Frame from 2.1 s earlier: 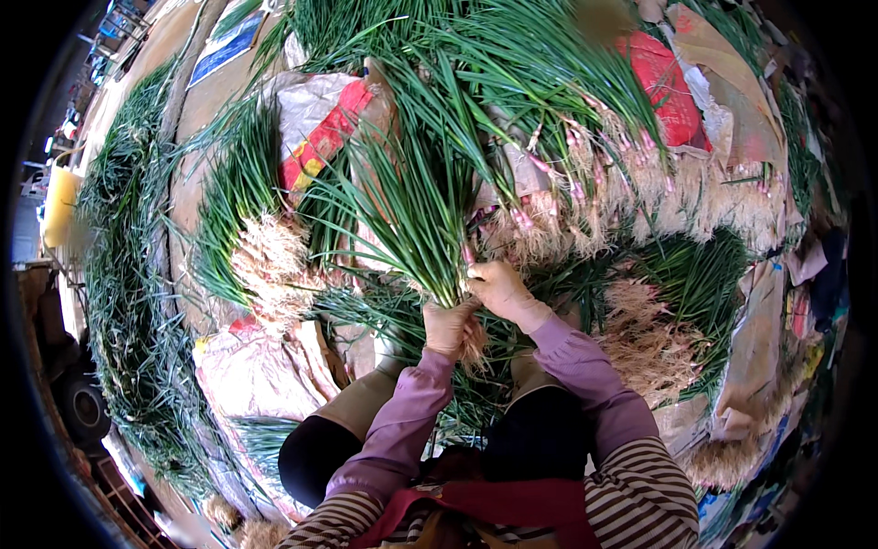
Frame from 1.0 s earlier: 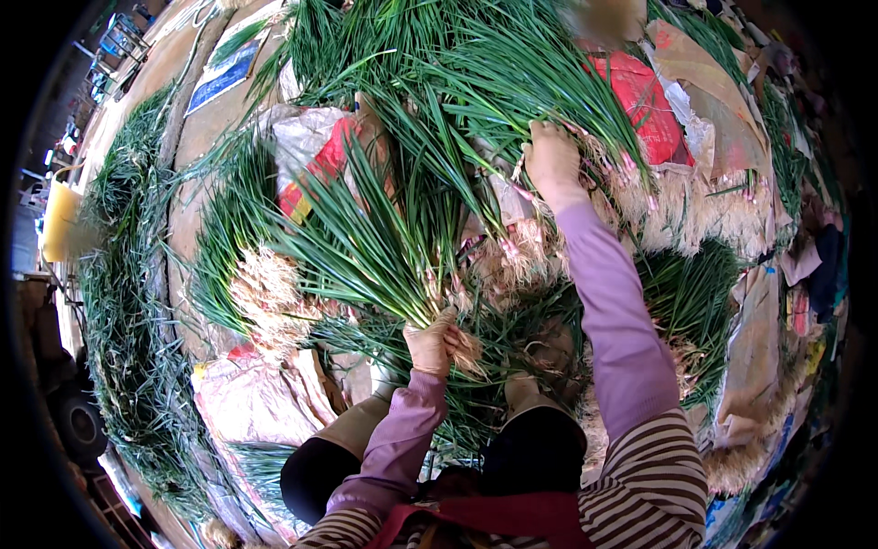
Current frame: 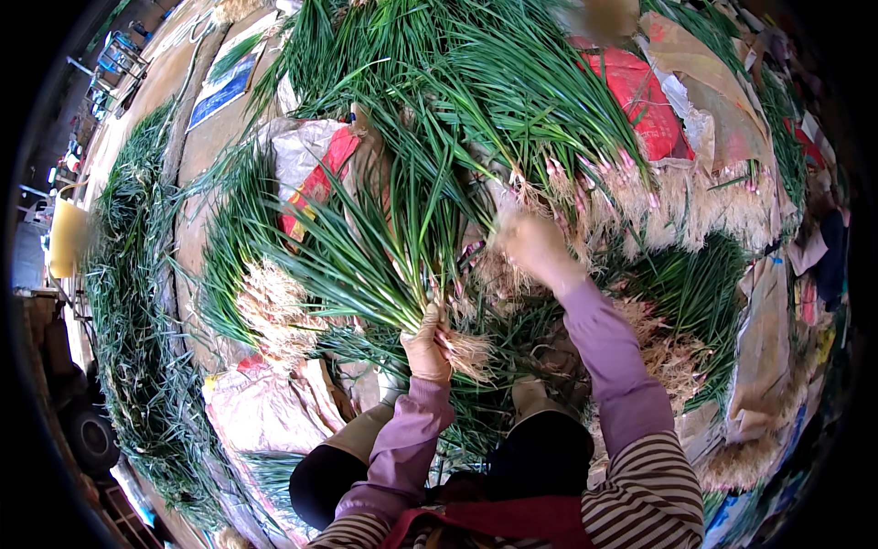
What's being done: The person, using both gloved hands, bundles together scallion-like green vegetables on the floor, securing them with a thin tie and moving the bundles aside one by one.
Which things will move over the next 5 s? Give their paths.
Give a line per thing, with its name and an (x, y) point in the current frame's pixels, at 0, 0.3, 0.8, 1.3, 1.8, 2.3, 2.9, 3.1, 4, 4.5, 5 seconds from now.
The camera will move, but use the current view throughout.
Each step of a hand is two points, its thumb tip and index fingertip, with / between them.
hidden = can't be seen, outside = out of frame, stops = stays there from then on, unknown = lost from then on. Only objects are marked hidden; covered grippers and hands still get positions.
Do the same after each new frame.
large bunch of scallions: (391, 285) (414, 279) (414, 286) (402, 274) (408, 277) (437, 266) (450, 270) (435, 273) (459, 277) (461, 275) (421, 272)
left hand: (430, 305)/(437, 309) (454, 307)/(459, 300) (458, 314)/(461, 323) (443, 308)/(452, 308) (456, 311)/(459, 319) (481, 320)/(488, 321) (489, 319)/(493, 328) (475, 325)/(483, 324) (495, 324)/(501, 325) (491, 327)/(498, 329) (449, 341)/(453, 322)
right hand: (495, 244)/(501, 236) (498, 245)/(504, 244) (461, 302)/(466, 298) (489, 156)/(500, 156) (464, 286)/(469, 289) (544, 272)/(551, 285) (522, 289)/(526, 288) (544, 252)/(552, 249) (503, 303)/(505, 304) (500, 286)/(494, 291) (550, 269)/(553, 259)

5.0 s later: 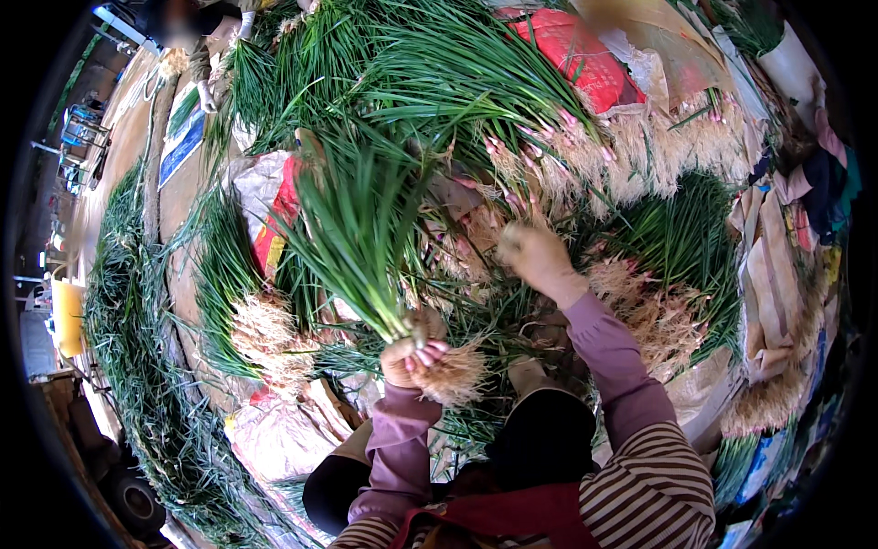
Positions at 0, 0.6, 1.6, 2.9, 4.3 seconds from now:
large bunch of scallions: (370, 281) (402, 282) (369, 283) (422, 280) (370, 286)
left hand: (410, 342)/(412, 322) (449, 324)/(452, 312) (416, 345)/(418, 325) (463, 343)/(467, 339) (420, 326)/(427, 313)
right hand: (510, 248)/(512, 237) (495, 312)/(495, 306) (540, 211)/(544, 207) (495, 348)/(499, 348) (450, 288)/(460, 297)

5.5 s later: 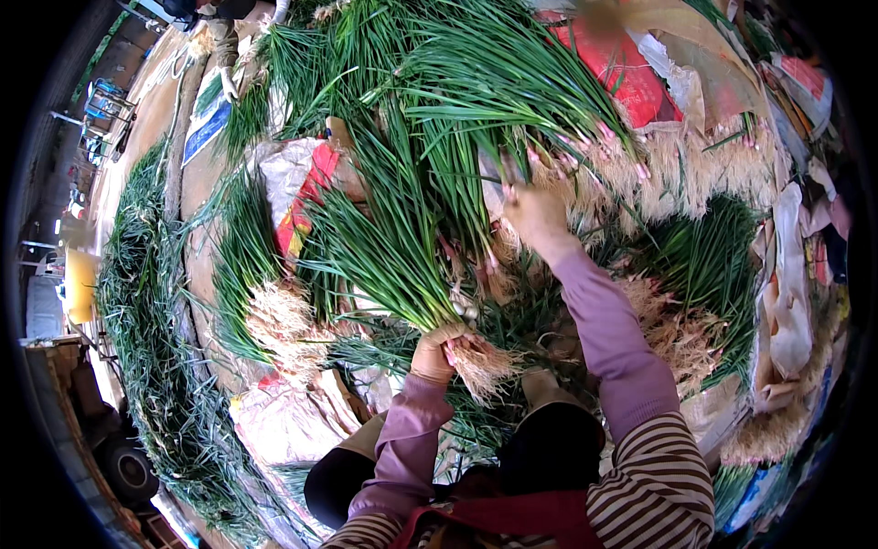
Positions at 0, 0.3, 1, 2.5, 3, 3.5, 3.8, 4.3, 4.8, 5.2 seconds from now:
large bunch of scallions: (406, 281) (429, 285) (423, 290) (415, 279) (406, 281) (416, 282) (425, 283) (411, 284) (428, 290) (444, 294)
single scallion: hidden hidden hidden hidden hidden (533, 166) (497, 253) hidden hidden hidden
left hand: (458, 330)/(465, 325) (473, 324)/(480, 324) (466, 335)/(475, 335) (461, 328)/(465, 315) (451, 340)/(459, 337) (450, 329)/(459, 331) (466, 325)/(478, 315) (461, 330)/(464, 312) (480, 327)/(487, 327) (490, 339)/(496, 337)
right hand: (508, 208)/(513, 204) (498, 302)/(500, 298) (479, 301)/(474, 305) (554, 191)/(558, 186) (571, 161)/(575, 151) (545, 215)/(545, 213) (506, 340)/(507, 334) (503, 232)/(502, 234) (500, 282)/(508, 277) (514, 270)/(508, 279)

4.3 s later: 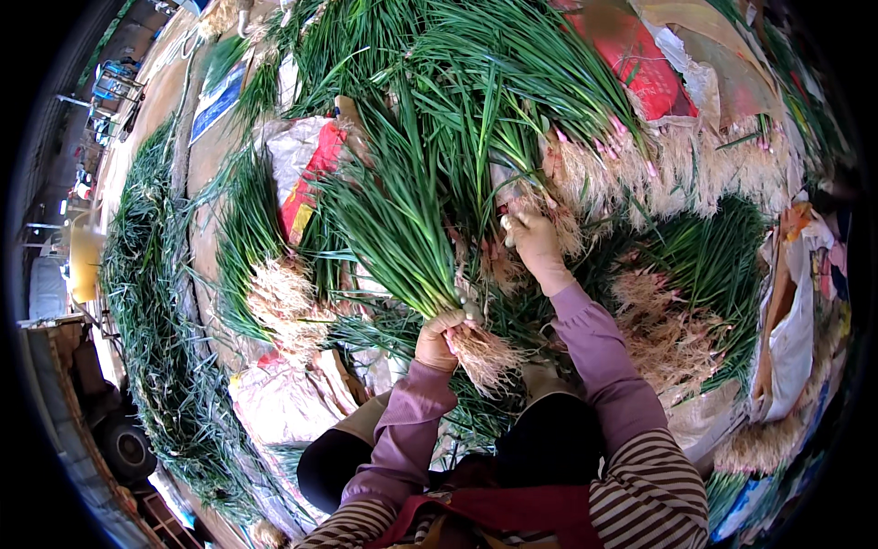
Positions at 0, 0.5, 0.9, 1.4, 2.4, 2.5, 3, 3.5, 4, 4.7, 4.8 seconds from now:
large bunch of scallions: (413, 266) (430, 274) (447, 278) (448, 273) (443, 272) (449, 277) (437, 269) (446, 271) (387, 266) (335, 258) (328, 260)
handful of scallions: hidden hidden hidden hidden hidden hidden hidden (553, 94) (555, 99) (548, 77) (499, 115)
left hand: (462, 315)/(466, 298) (482, 313)/(489, 314) (491, 326)/(497, 324) (482, 329)/(489, 311) (488, 324)/(494, 321) (495, 331)/(500, 330) (484, 321)/(490, 299) (481, 321)/(489, 317) (430, 321)/(430, 296) (388, 326)/(381, 288) (389, 324)/(381, 285)
right hand: (509, 218)/(509, 221) (504, 269)/(513, 264) (518, 257)/(512, 266) (524, 310)/(532, 306) (508, 304)/(512, 304) (523, 303)/(526, 301) (538, 179)/(545, 178) (507, 282)/(514, 283) (562, 159)/(570, 146) (592, 136)/(595, 110) (553, 181)/(554, 144)

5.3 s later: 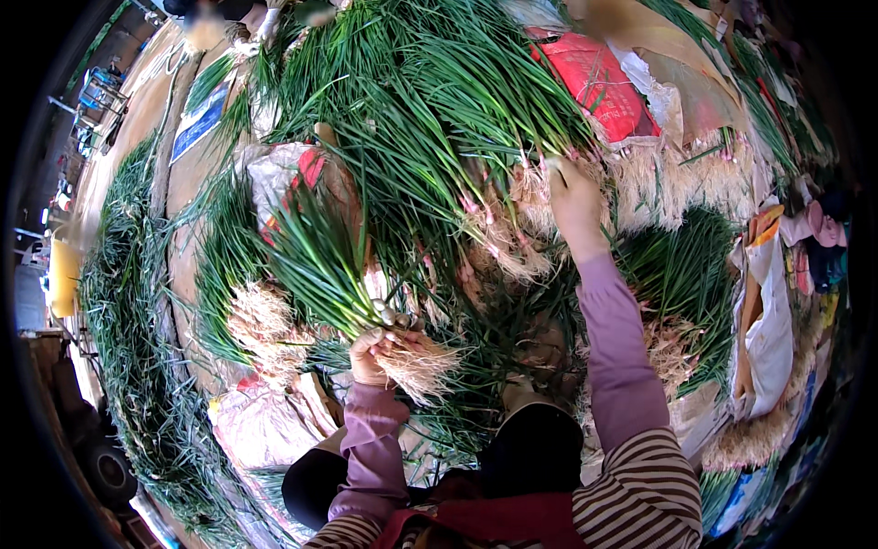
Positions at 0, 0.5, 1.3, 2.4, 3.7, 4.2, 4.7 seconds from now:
large bunch of scallions: (338, 291) (384, 294) (385, 301) (355, 296) (392, 297) (402, 293) (406, 301)
left hand: (382, 334)/(390, 310) (427, 330)/(434, 317) (422, 340)/(431, 325) (395, 343)/(405, 320) (430, 335)/(446, 328) (443, 336)/(454, 320) (444, 336)/(454, 320)
right hand: (551, 171)/(551, 163) (463, 314)/(469, 303) (490, 255)/(500, 244) (476, 253)/(478, 241) (513, 213)/(516, 207) (522, 228)/(530, 228) (467, 300)/(465, 317)

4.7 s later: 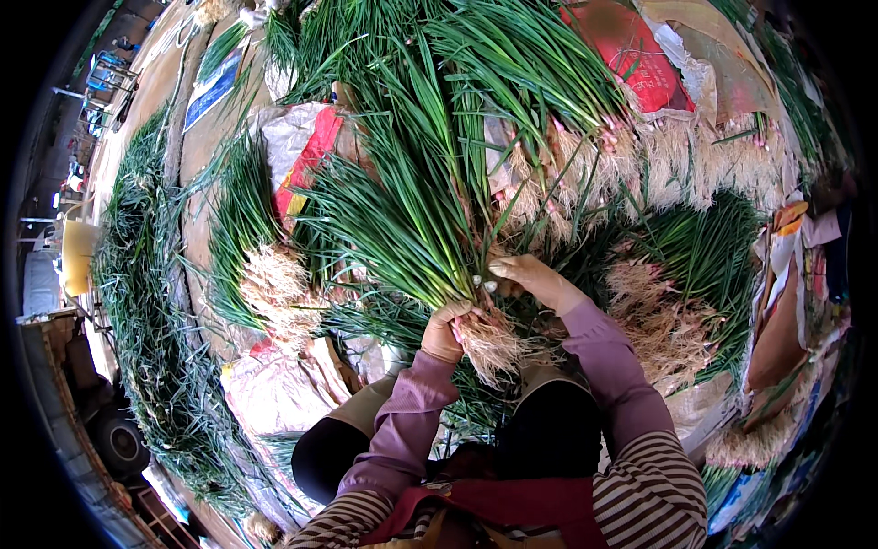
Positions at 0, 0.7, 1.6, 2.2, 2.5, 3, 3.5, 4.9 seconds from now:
large bunch of scallions: (427, 265) (427, 261) (408, 257) (381, 260) (405, 253) (393, 252) (358, 257) (402, 270)
handful of scallions: hidden hidden (566, 83) (566, 83) (566, 83) (565, 76) (517, 111) (515, 112)
left hand: (464, 303)/(476, 287) (467, 307)/(475, 289) (452, 313)/(461, 295) (427, 312)/(437, 289) (446, 305)/(453, 283) (431, 311)/(438, 283) (400, 314)/(407, 281) (447, 323)/(457, 294)
right hand: (490, 267)/(487, 285) (551, 144)/(556, 146) (530, 159)/(533, 161) (530, 286)/(521, 275) (524, 169)/(520, 162) (600, 115)/(609, 99) (578, 199)/(569, 185) (498, 244)/(520, 233)

